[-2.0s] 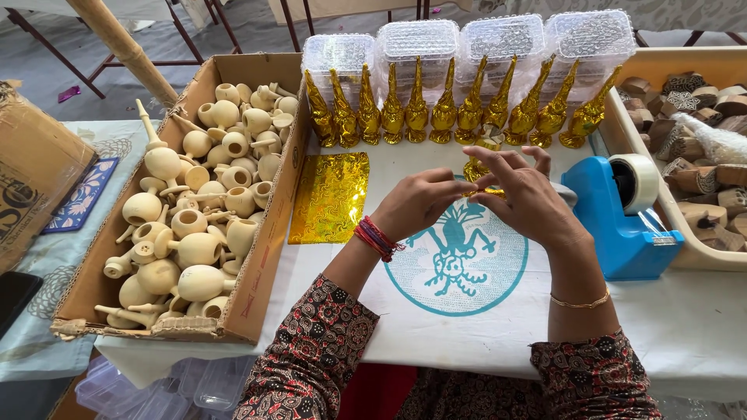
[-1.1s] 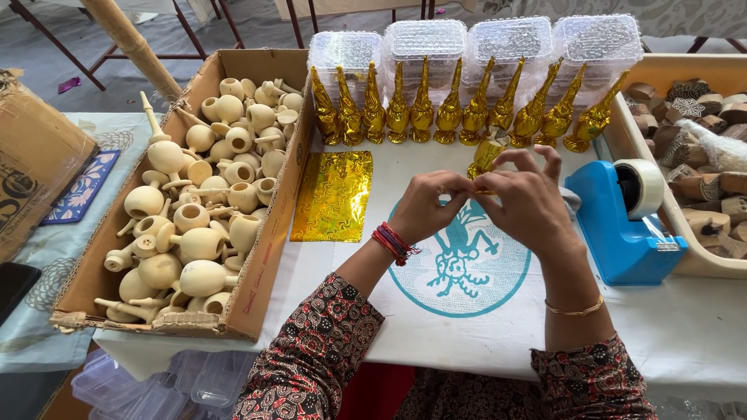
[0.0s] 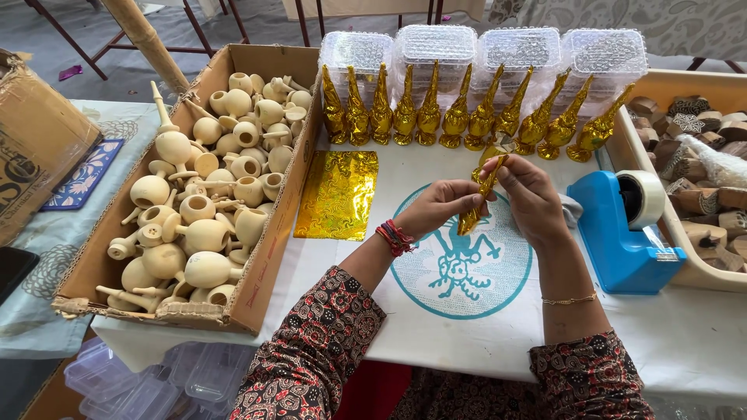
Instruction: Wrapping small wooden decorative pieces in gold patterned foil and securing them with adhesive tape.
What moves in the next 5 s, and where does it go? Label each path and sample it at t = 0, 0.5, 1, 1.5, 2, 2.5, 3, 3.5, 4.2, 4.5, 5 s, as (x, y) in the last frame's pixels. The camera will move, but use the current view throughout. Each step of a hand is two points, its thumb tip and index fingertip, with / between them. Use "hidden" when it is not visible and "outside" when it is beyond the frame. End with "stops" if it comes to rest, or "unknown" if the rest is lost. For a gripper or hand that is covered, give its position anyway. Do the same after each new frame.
gold foil-wrapped tapered spout: (481, 196) (482, 205) (480, 189) (494, 174) (497, 171) (496, 168) (486, 163) (496, 172) (506, 175) stops
left hand: (476, 198)/(494, 197) (477, 207)/(492, 211) (471, 191)/(484, 195) (459, 176)/(472, 169) (452, 172)/(463, 164) (459, 182)/(468, 172) (465, 190)/(467, 182) (460, 183)/(460, 175) stops
right hand: (502, 171)/(487, 169) (512, 182)/(494, 170) (505, 165)/(507, 156) (488, 178)/(484, 168) (490, 173)/(489, 151) (488, 178)/(478, 158) (487, 186)/(472, 164) (484, 188)/(470, 166) (480, 188)/(481, 169) (477, 187)/(480, 171) (478, 182)/(479, 173)

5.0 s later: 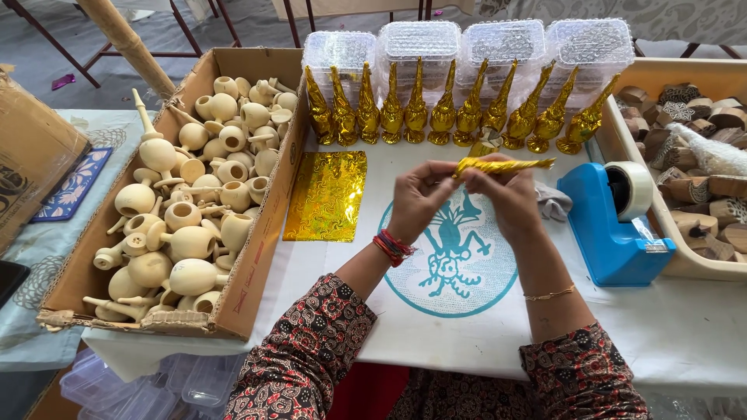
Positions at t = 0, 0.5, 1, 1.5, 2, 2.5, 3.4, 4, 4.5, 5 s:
gold foil-wrapped tapered spout: (498, 166) (502, 126) (502, 134) (436, 213) (439, 213) (439, 213) (439, 213) (439, 213) (439, 213) (434, 207)
gold foil-wrapped wooden pot: (483, 147) (483, 147) (483, 147) (483, 147) (485, 147) (459, 164) (452, 174) (454, 175) (456, 177) (460, 171)
left hand: (454, 181)/(457, 168) (455, 142)/(458, 131) (468, 153)/(470, 146) (422, 177)/(424, 168) (478, 156)/(478, 129) (454, 165)/(459, 159) (457, 161)/(454, 159) (453, 166)/(459, 139) (450, 169)/(458, 163) (439, 134)/(447, 121)
right hand: (472, 175)/(472, 166) (473, 140)/(476, 131) (475, 158)/(481, 134) (450, 241)/(449, 226) (490, 163)/(493, 142) (472, 171)/(470, 160) (460, 169)/(460, 158) (461, 168)/(462, 164) (461, 168)/(461, 159) (438, 226)/(451, 215)

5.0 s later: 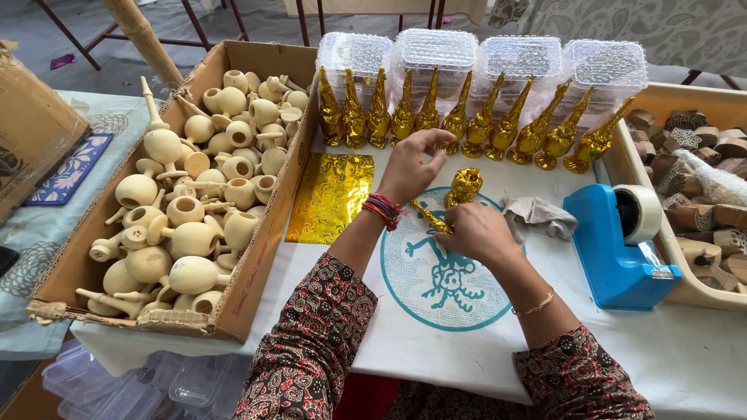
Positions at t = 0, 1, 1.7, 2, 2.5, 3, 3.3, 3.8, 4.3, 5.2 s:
gold foil-wrapped tapered spout: (434, 220) (530, 147) (503, 160) (517, 157) (527, 159) (531, 160) (524, 163) (524, 173) (519, 166) (490, 164)
left hand: (444, 149)/(453, 136) (467, 176)/(470, 171) (471, 177)/(475, 157) (482, 171)/(490, 154) (483, 163)/(488, 145) (488, 170)/(492, 149) (479, 163)/(486, 153) (476, 165)/(475, 153) (465, 182)/(472, 178) (466, 182)/(467, 156)
right hand: (438, 240)/(451, 230) (524, 159)/(517, 148) (490, 168)/(492, 162) (498, 163)/(500, 155) (500, 162)/(499, 145) (508, 155)/(505, 144) (505, 158)/(502, 145) (492, 177)/(494, 157) (494, 166)/(495, 152) (474, 179)/(479, 166)

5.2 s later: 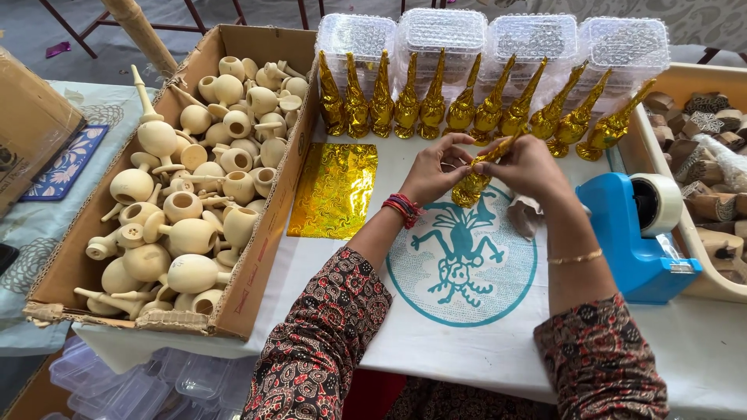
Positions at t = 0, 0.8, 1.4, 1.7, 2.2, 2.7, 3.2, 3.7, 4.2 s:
gold foil-wrapped tapered spout: (496, 150) (483, 146) (482, 136) (485, 139) (553, 102) (645, 112) (647, 112) (635, 107) (635, 107)
gold foil-wrapped wooden pot: (470, 187) (469, 187) (470, 172) (473, 173) (528, 149) (601, 155) (598, 161) (594, 146) (594, 146)
left hand: (471, 170)/(472, 143) (472, 170)/(469, 143) (471, 202)/(466, 139) (462, 206)/(461, 141) (464, 212)/(462, 142) (463, 212)/(467, 149) (464, 213)/(471, 157) (468, 204)/(468, 172) (438, 252)/(446, 222)
right hand: (479, 166)/(484, 153) (470, 169)/(493, 159) (530, 217)/(528, 201) (475, 190)/(500, 145) (516, 162)/(539, 136) (593, 156)/(655, 132) (591, 159)/(651, 132) (541, 171)/(567, 152) (534, 225)/(537, 193)

